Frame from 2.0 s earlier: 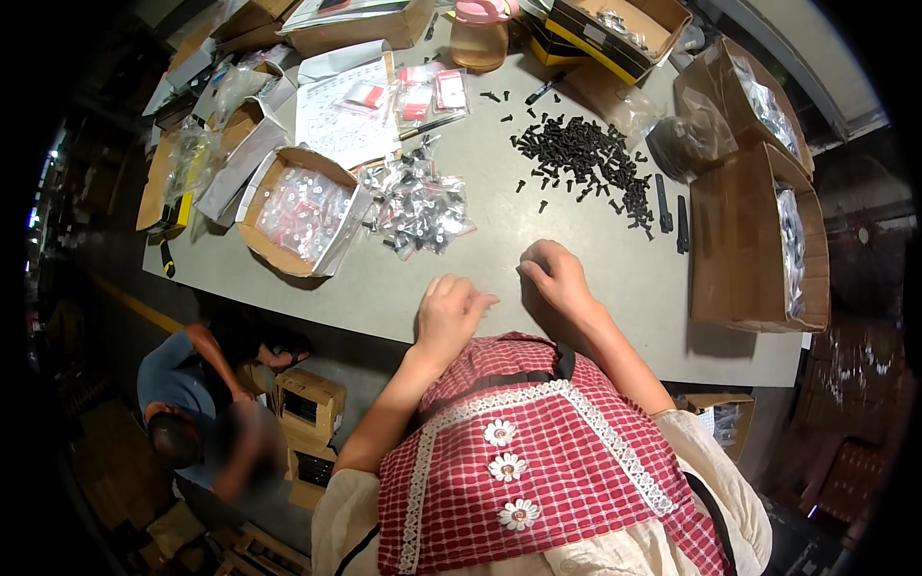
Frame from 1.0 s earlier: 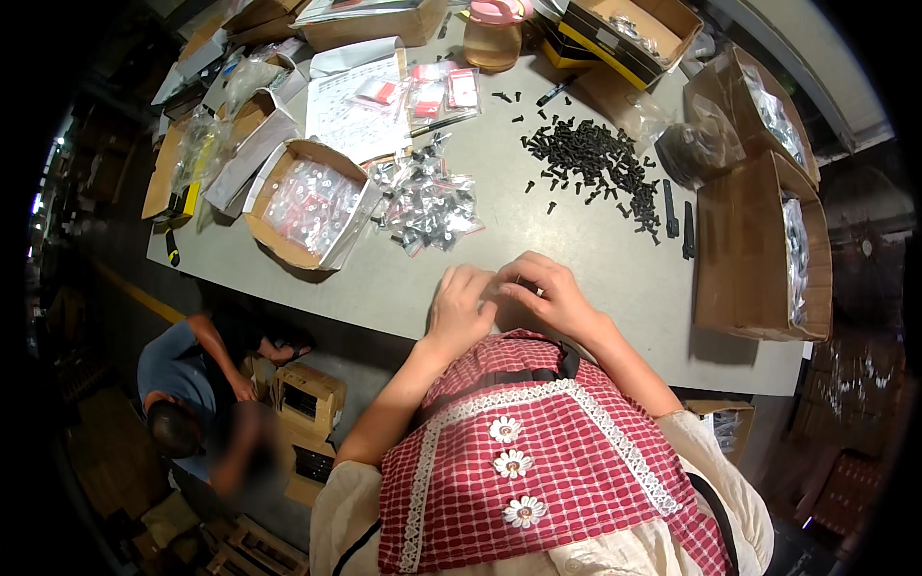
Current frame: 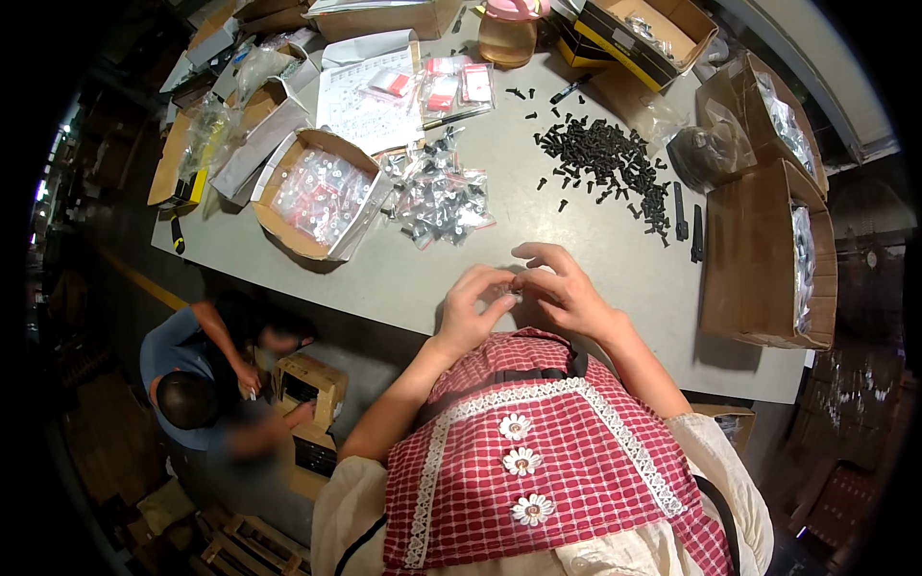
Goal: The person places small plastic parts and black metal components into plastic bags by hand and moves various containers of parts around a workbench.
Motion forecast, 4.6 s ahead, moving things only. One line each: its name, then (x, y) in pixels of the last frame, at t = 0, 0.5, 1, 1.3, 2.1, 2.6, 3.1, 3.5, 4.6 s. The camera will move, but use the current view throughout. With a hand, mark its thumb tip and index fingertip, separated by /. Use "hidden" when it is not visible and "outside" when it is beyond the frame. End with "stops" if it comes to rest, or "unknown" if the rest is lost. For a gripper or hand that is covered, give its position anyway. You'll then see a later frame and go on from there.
small clear zip bag: hidden hidden hidden hidden hidden hidden hidden (329, 204) (429, 245)
left hand: (511, 300)/(511, 279) (498, 290)/(502, 278) (506, 292)/(507, 265) (502, 284)/(503, 277) (498, 289)/(498, 286) (480, 276)/(481, 273) (344, 201)/(329, 203) (326, 193)/(326, 195) (418, 239)/(427, 229)
right hand: (527, 299)/(520, 284) (533, 289)/(532, 277) (528, 290)/(525, 274) (523, 289)/(522, 271) (508, 294)/(513, 287) (515, 287)/(516, 281) (572, 221)/(576, 210) (558, 206)/(567, 203) (554, 231)/(549, 224)

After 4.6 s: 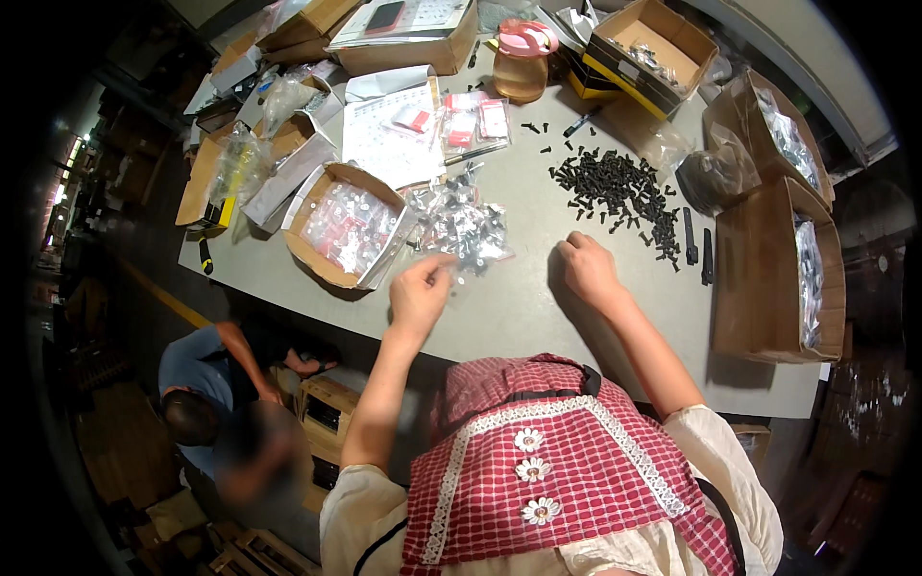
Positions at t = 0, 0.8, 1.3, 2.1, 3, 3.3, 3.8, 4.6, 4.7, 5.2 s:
small clear zip bag: (452, 275) (499, 328) (503, 321) (524, 311) (533, 316) (542, 313) (548, 310) (459, 250) hidden hidden
few black screws: hidden (596, 260) (585, 271) (533, 306) (537, 315) (543, 314) (549, 317) hidden hidden hidden
left hand: (442, 270)/(450, 260) (495, 312)/(497, 310) (501, 302)/(495, 306) (527, 315)/(522, 304) (540, 323)/(536, 309) (538, 322)/(537, 310) (532, 304)/(534, 298) (446, 249)/(449, 243) (402, 217)/(402, 206) (382, 212)/(373, 215)
right hand: (570, 260)/(565, 253) (598, 266)/(599, 257) (582, 272)/(584, 269) (536, 306)/(532, 303) (552, 327)/(543, 311) (558, 322)/(556, 308) (559, 304)/(560, 293) (557, 283)/(557, 281) (573, 258)/(574, 255) (588, 219)/(596, 221)

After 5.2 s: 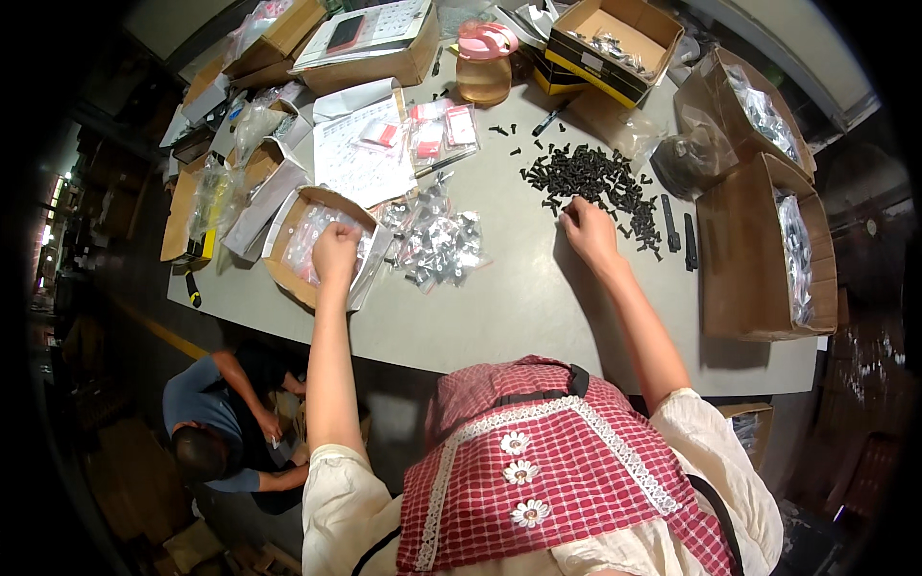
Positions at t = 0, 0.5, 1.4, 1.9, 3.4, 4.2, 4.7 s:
small clear zip bag: hidden (334, 256) (331, 273) (371, 286) (466, 321) (478, 313) (509, 310)
few black screws: (566, 210) (572, 265) (569, 271) (563, 267) (580, 270) (544, 286) (520, 301)
left hand: (357, 231)/(348, 235) (331, 253)/(331, 245) (315, 264)/(319, 261) (375, 284)/(372, 288) (464, 316)/(465, 309) (481, 308)/(477, 309) (508, 315)/(498, 305)
right hand: (564, 216)/(572, 217) (576, 262)/(568, 251) (580, 266)/(570, 259) (572, 263)/(563, 261) (598, 234)/(569, 267) (551, 282)/(542, 287) (521, 304)/(511, 294)

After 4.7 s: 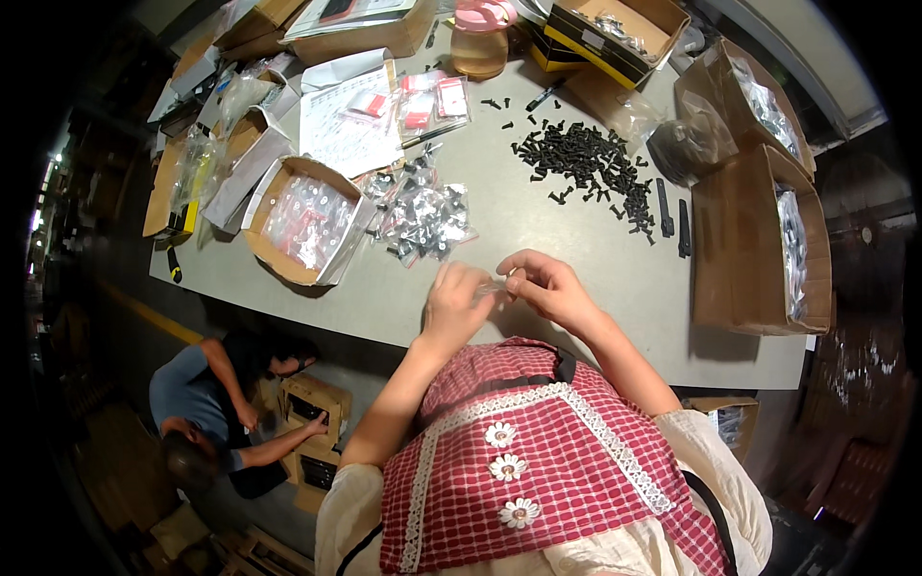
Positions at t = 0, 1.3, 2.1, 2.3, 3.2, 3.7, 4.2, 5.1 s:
small clear zip bag: hidden hidden hidden hidden hidden (309, 235) (331, 236) (466, 298)
few black screws: (507, 278) (497, 297) (506, 287) hidden hidden hidden hidden hidden
few black screws: hidden hidden hidden hidden (623, 220) (598, 214) (609, 245) (602, 224)
left hand: (494, 292)/(484, 282) (513, 306)/(506, 289) (491, 281)/(489, 273) (490, 284)/(488, 282) (336, 247)/(315, 256) (315, 237)/(310, 230) (325, 235)/(331, 225) (457, 281)/(451, 285)
right hand: (508, 280)/(498, 270) (522, 301)/(511, 292) (517, 280)/(514, 266) (505, 292)/(504, 279) (609, 225)/(630, 213) (597, 214)/(601, 219) (616, 237)/(606, 241) (607, 212)/(601, 223)

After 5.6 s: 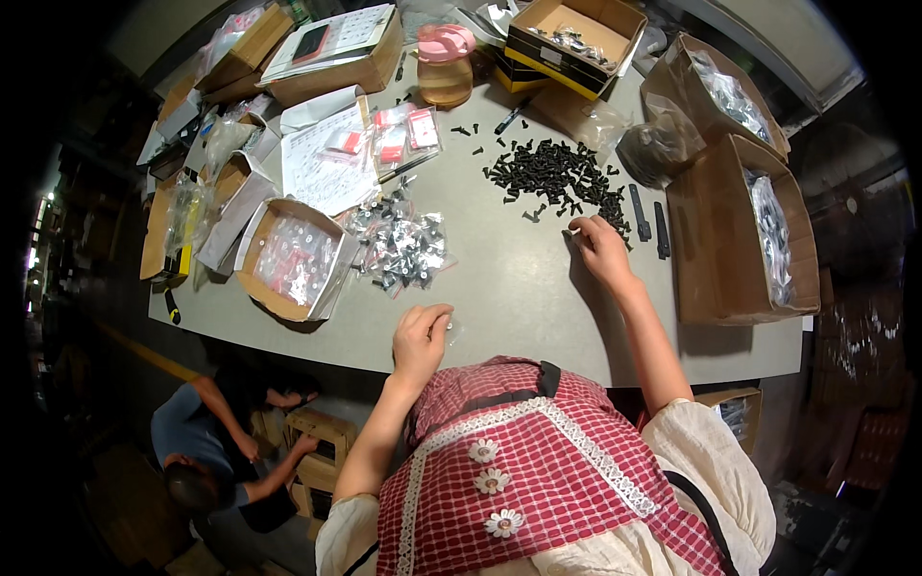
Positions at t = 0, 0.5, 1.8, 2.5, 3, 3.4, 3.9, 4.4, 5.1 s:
small clear zip bag: (451, 328) (457, 329) (472, 314) (486, 307) (491, 303) (489, 308) (491, 303) (491, 296) (486, 310)
few black screws: (573, 232) hidden (525, 283) (494, 296) (491, 300) (492, 307) (493, 307) (491, 298) hidden
left hand: (444, 317)/(447, 310) (455, 318)/(448, 321) (477, 313)/(468, 312) (481, 312)/(478, 302) (484, 313)/(484, 296) (494, 316)/(491, 298) (488, 314)/(484, 289) (478, 314)/(480, 309) (479, 305)/(477, 303)
right hand: (579, 238)/(574, 231) (554, 243)/(559, 247) (526, 282)/(526, 282) (499, 292)/(492, 296) (497, 298)/(488, 281) (513, 314)/(500, 301) (503, 313)/(497, 301) (511, 303)/(512, 295) (494, 312)/(493, 299)

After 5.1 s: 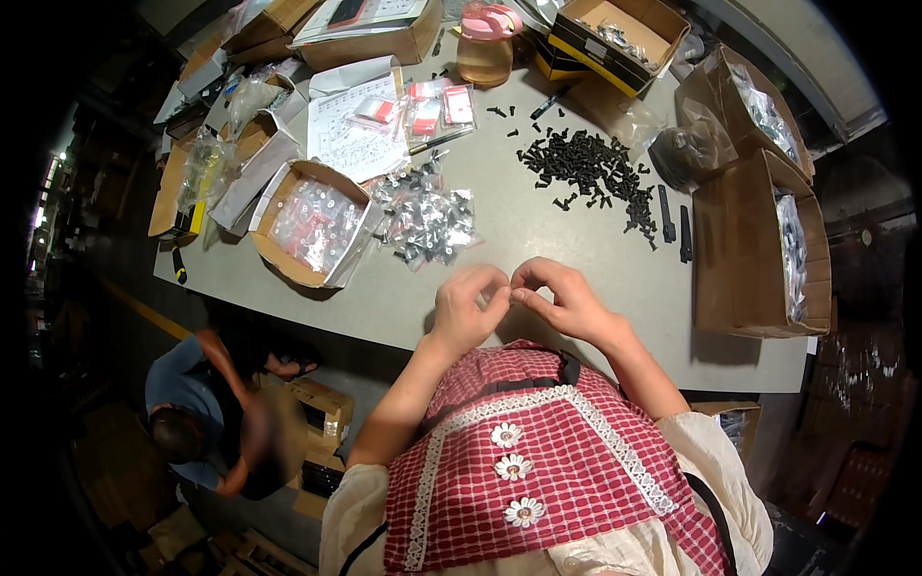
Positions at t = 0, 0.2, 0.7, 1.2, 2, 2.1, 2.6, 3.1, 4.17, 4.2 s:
small clear zip bag: (510, 294) (508, 296) (426, 223) hidden hidden hidden hidden hidden hidden hidden
small clear zip bag: hidden hidden hidden (322, 207) (342, 236) (368, 243) (445, 294) (474, 295) (517, 290) (517, 290)
few black screws: hidden hidden hidden (573, 206) (598, 253) (600, 256) (594, 257) hidden (523, 287) (521, 288)
left hand: (503, 288)/(501, 285) (501, 292)/(498, 289) (420, 228)/(418, 219) (329, 204)/(323, 208) (336, 231)/(338, 216) (364, 243)/(368, 227) (439, 276)/(431, 290) (488, 286)/(471, 291) (513, 291)/(515, 282) (512, 291)/(515, 282)
right hand: (518, 297)/(518, 283) (514, 298)/(516, 289) (531, 237)/(537, 237) (565, 229)/(566, 223) (602, 250)/(593, 253) (606, 251)/(596, 255) (597, 254)/(600, 268) (583, 260)/(585, 256) (531, 288)/(526, 284) (530, 289)/(525, 285)

